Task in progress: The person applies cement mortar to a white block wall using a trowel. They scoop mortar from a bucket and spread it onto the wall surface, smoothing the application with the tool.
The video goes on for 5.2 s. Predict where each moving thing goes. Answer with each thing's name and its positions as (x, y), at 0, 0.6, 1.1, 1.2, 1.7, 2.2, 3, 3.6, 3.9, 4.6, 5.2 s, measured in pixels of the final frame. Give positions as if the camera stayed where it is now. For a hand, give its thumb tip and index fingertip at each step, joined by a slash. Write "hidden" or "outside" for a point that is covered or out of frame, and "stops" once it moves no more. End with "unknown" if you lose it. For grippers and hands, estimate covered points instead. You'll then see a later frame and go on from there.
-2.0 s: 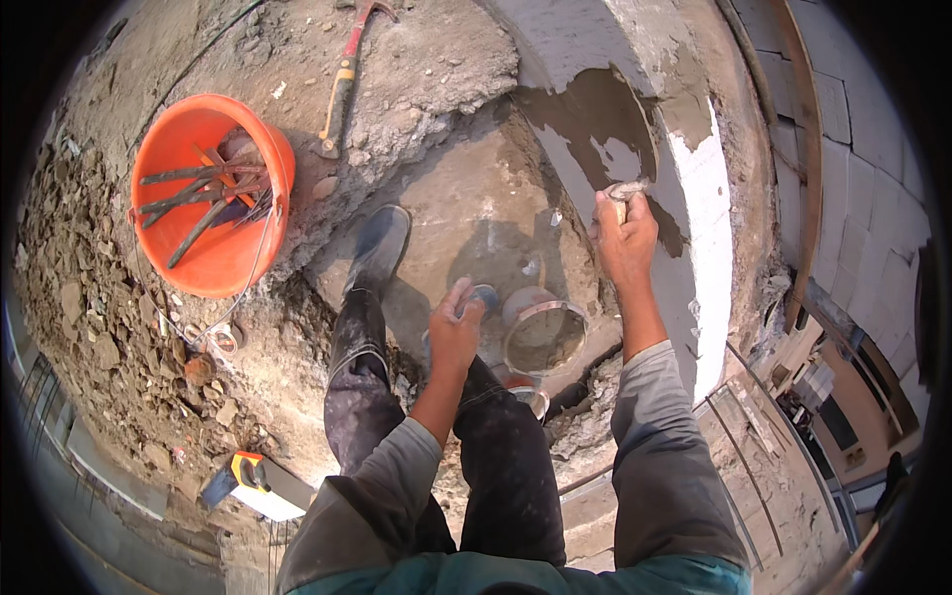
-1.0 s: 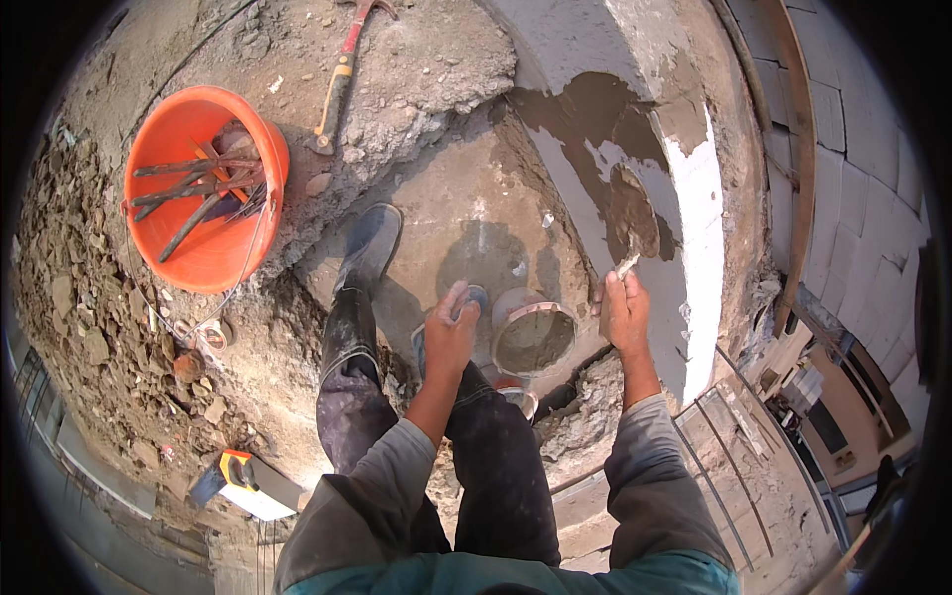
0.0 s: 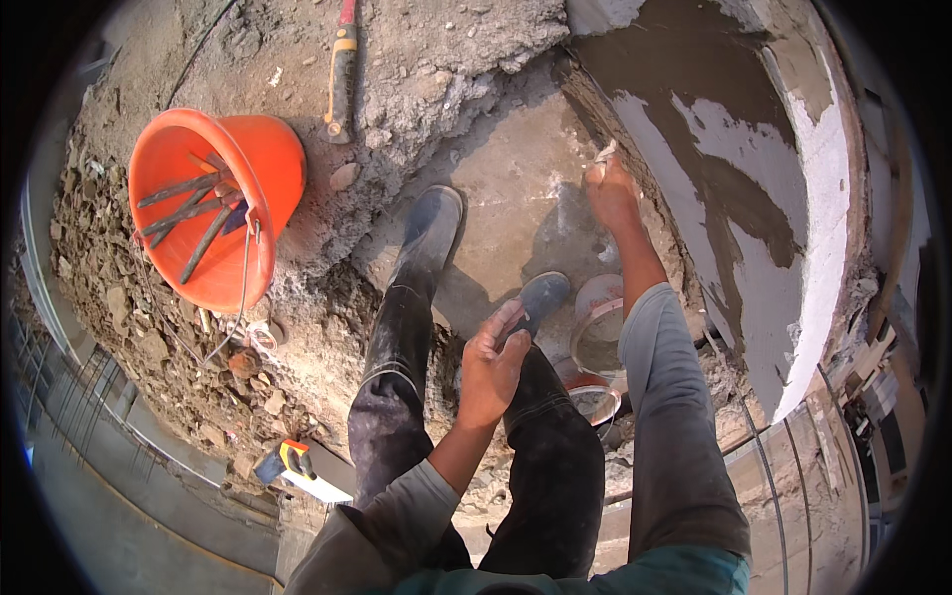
wooden-handled mortar trowel: (610, 147) (712, 235) (713, 252) (694, 250) (702, 254) (619, 389) (574, 465) (675, 328) (680, 312) (691, 320) (685, 290)
left hand: (523, 335)/(518, 305) (522, 333)/(519, 307) (529, 337)/(527, 311) (535, 338)/(535, 313) (540, 339)/(537, 313) (520, 346)/(514, 321) (616, 260)/(616, 208) (819, 277)/(837, 246) (821, 219)/(835, 223) (821, 209)/(836, 234) (812, 211)/(828, 223)
right hand: (593, 165)/(608, 162) (675, 238)/(678, 234) (682, 258)/(688, 255) (677, 262)/(686, 259) (684, 277)/(695, 273) (612, 400)/(599, 404) (556, 481)/(549, 476) (670, 343)/(660, 329) (682, 321)/(672, 307) (686, 336)/(678, 319) (685, 301)/(675, 285)

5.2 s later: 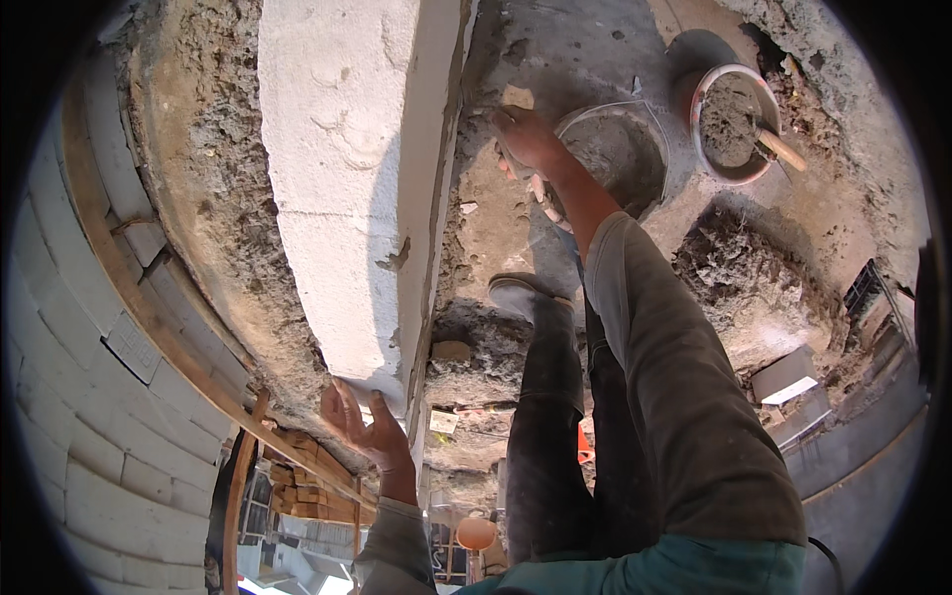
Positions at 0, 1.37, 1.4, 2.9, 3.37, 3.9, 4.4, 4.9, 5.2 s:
wooden-handled mortar trowel: (489, 113) (462, 228) (460, 237) (459, 324) (499, 349) (512, 460) (311, 86) (320, 90) (324, 92)
left hand: (371, 395)/(340, 375) (367, 388)/(333, 375) (368, 388)/(332, 376) (393, 459)/(363, 452) (399, 455)/(369, 452) (409, 438)/(379, 437) (407, 453)/(381, 448) (400, 468)/(373, 460) unknown
right hand: (500, 113)/(497, 118) (464, 240)/(469, 231) (467, 244)/(472, 234) (452, 358)/(455, 349) (479, 391)/(478, 380) (480, 530)/(480, 507) (281, 95)/(275, 80) (347, 40)/(351, 39) (362, 31)/(365, 34)

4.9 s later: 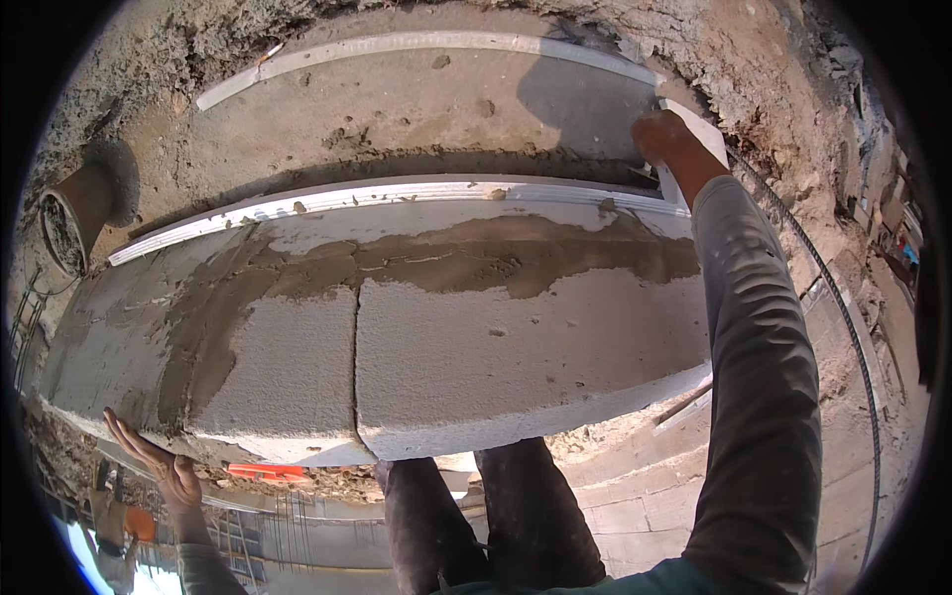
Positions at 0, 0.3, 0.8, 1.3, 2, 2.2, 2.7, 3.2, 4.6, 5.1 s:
wooden-handled mortar trowel: (669, 188) (651, 168) (622, 138) (405, 86) stops
broken white block piece: (699, 138) (699, 138) (699, 138) (702, 157) (787, 108) (775, 28) hidden hidden hidden hidden
long aluminium straightedge: (402, 192) (402, 192) (402, 192) (402, 192) (402, 192) (402, 192) (402, 192) (402, 192) (238, 198) (269, 216)
right hand: (657, 150)/(652, 146) (655, 157)/(648, 151) (673, 155)/(667, 143) (663, 182)/(676, 131) (857, 200)/(865, 150) (848, 88)/(846, 79) (581, 121)/(579, 95) (497, 106)/(496, 74) (257, 204)/(271, 175) (263, 228)/(261, 197)

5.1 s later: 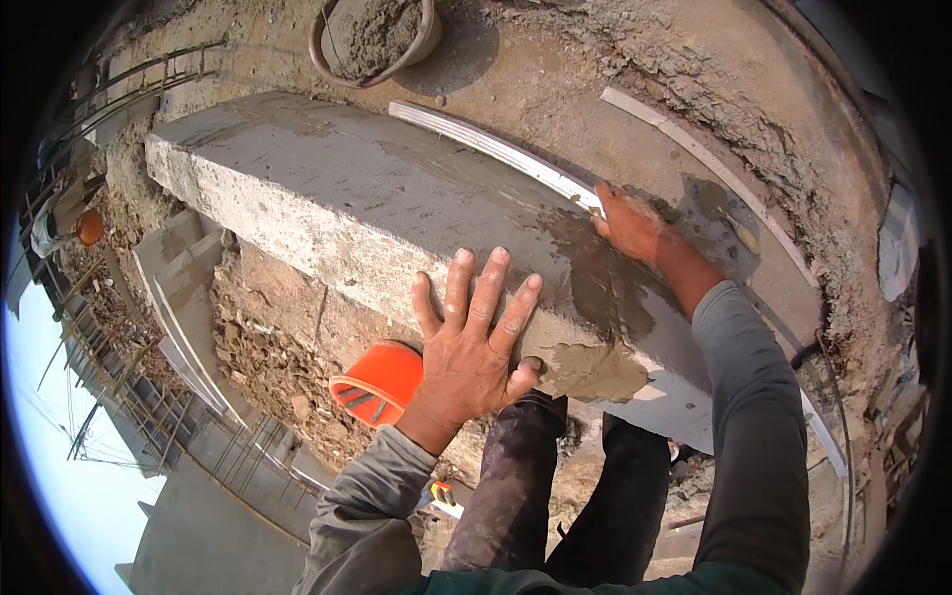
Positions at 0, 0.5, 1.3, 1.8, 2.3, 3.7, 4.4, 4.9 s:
wooden-handled mortar trowel: (720, 208) (720, 208) (720, 208) (720, 208) (720, 208) (657, 232) (766, 492) (414, 1)
long aluminium straightedge: (632, 226) (719, 312) (718, 108) outside (394, 397) hidden (234, 264) (234, 264)
left hand: (539, 356)/(531, 279) (529, 354)/(496, 262) (533, 351)/(524, 269) (439, 468)/(453, 408) (281, 318)/(280, 316) (334, 245)/(282, 236) (324, 215)/(264, 222) (308, 185)/(247, 200)
right hand: (600, 224)/(606, 201) (603, 238)/(599, 206) (788, 177)/(739, 93) (232, 491)/(206, 382) (800, 305)/(804, 287) (666, 234)/(668, 213) (733, 504)/(742, 481) (456, 30)/(464, 26)

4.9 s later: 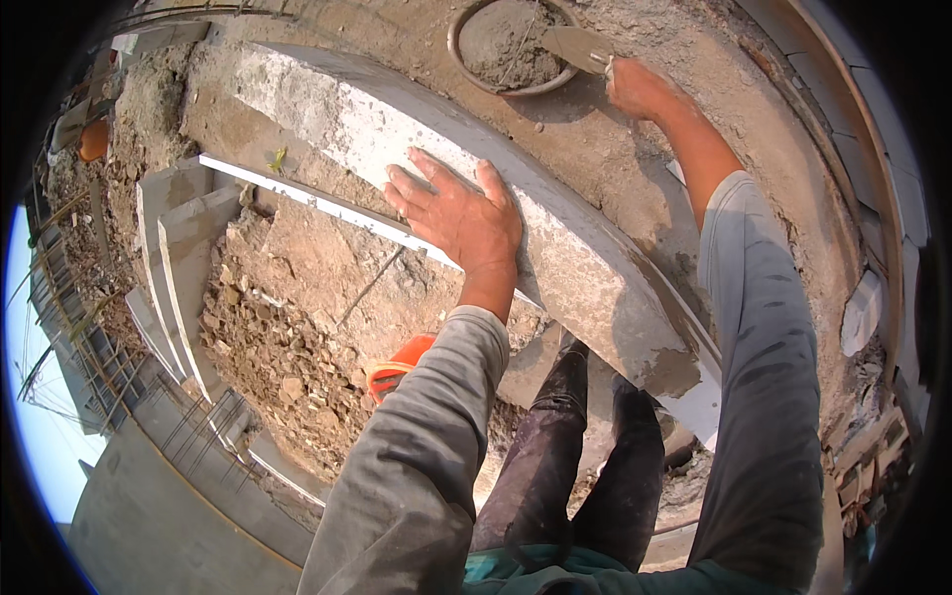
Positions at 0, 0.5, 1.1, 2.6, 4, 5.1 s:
wooden-handled mortar trowel: (597, 57) (545, 83) (739, 237) (665, 134) (673, 211) (671, 225)
left hand: (474, 168)/(401, 154) (484, 174)/(405, 156) (432, 160)/(369, 152) (447, 170)/(381, 159) (435, 164)/(370, 156) (428, 162)/(365, 156)
right hand: (610, 92)/(612, 90) (554, 103)/(561, 108) (715, 249)/(729, 234) (680, 180)/(679, 158) (669, 246)/(673, 225) (682, 259)/(681, 242)

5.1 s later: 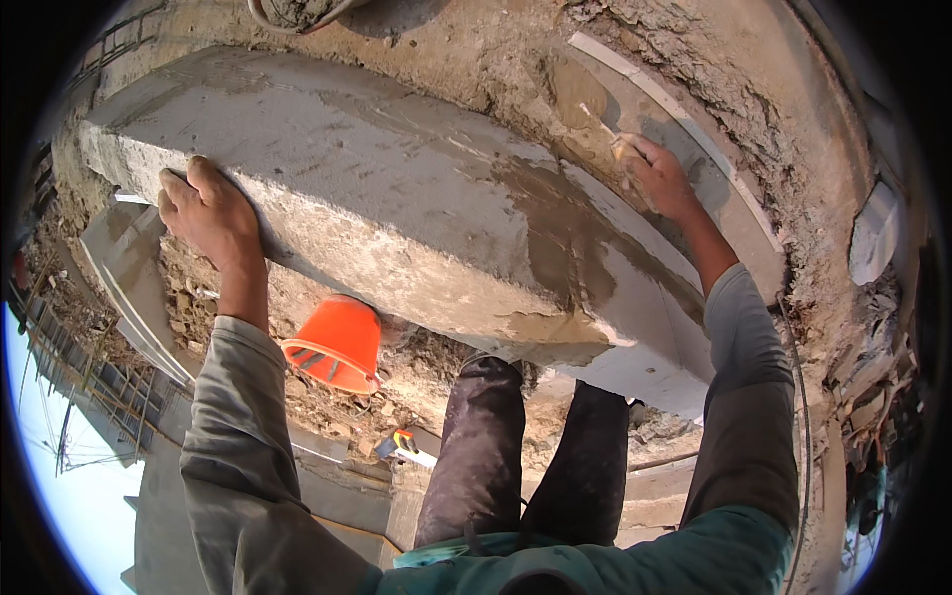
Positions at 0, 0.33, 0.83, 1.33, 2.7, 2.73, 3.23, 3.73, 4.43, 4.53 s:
wooden-handled mortar trowel: (595, 116) (560, 136) (549, 119) (584, 149) (608, 168) (604, 173) (610, 166) (668, 221) (724, 280) (741, 294)
left hand: (198, 159)/(167, 172) (199, 154)/(169, 164) (198, 150)/(189, 150) (190, 161)/(194, 167) (181, 157)/(188, 165) (181, 156)/(189, 164) (170, 159)/(180, 162) (158, 154)/(159, 158) (243, 215)/(191, 193) (240, 209)/(194, 189)
right hand: (623, 160)/(622, 137) (590, 147)/(589, 117) (564, 116)/(570, 101) (601, 151)/(603, 130) (640, 184)/(635, 156) (637, 188)/(632, 159) (620, 172)/(623, 153) (693, 230)/(678, 202) (740, 289)/(732, 271) (752, 300)/(745, 283)

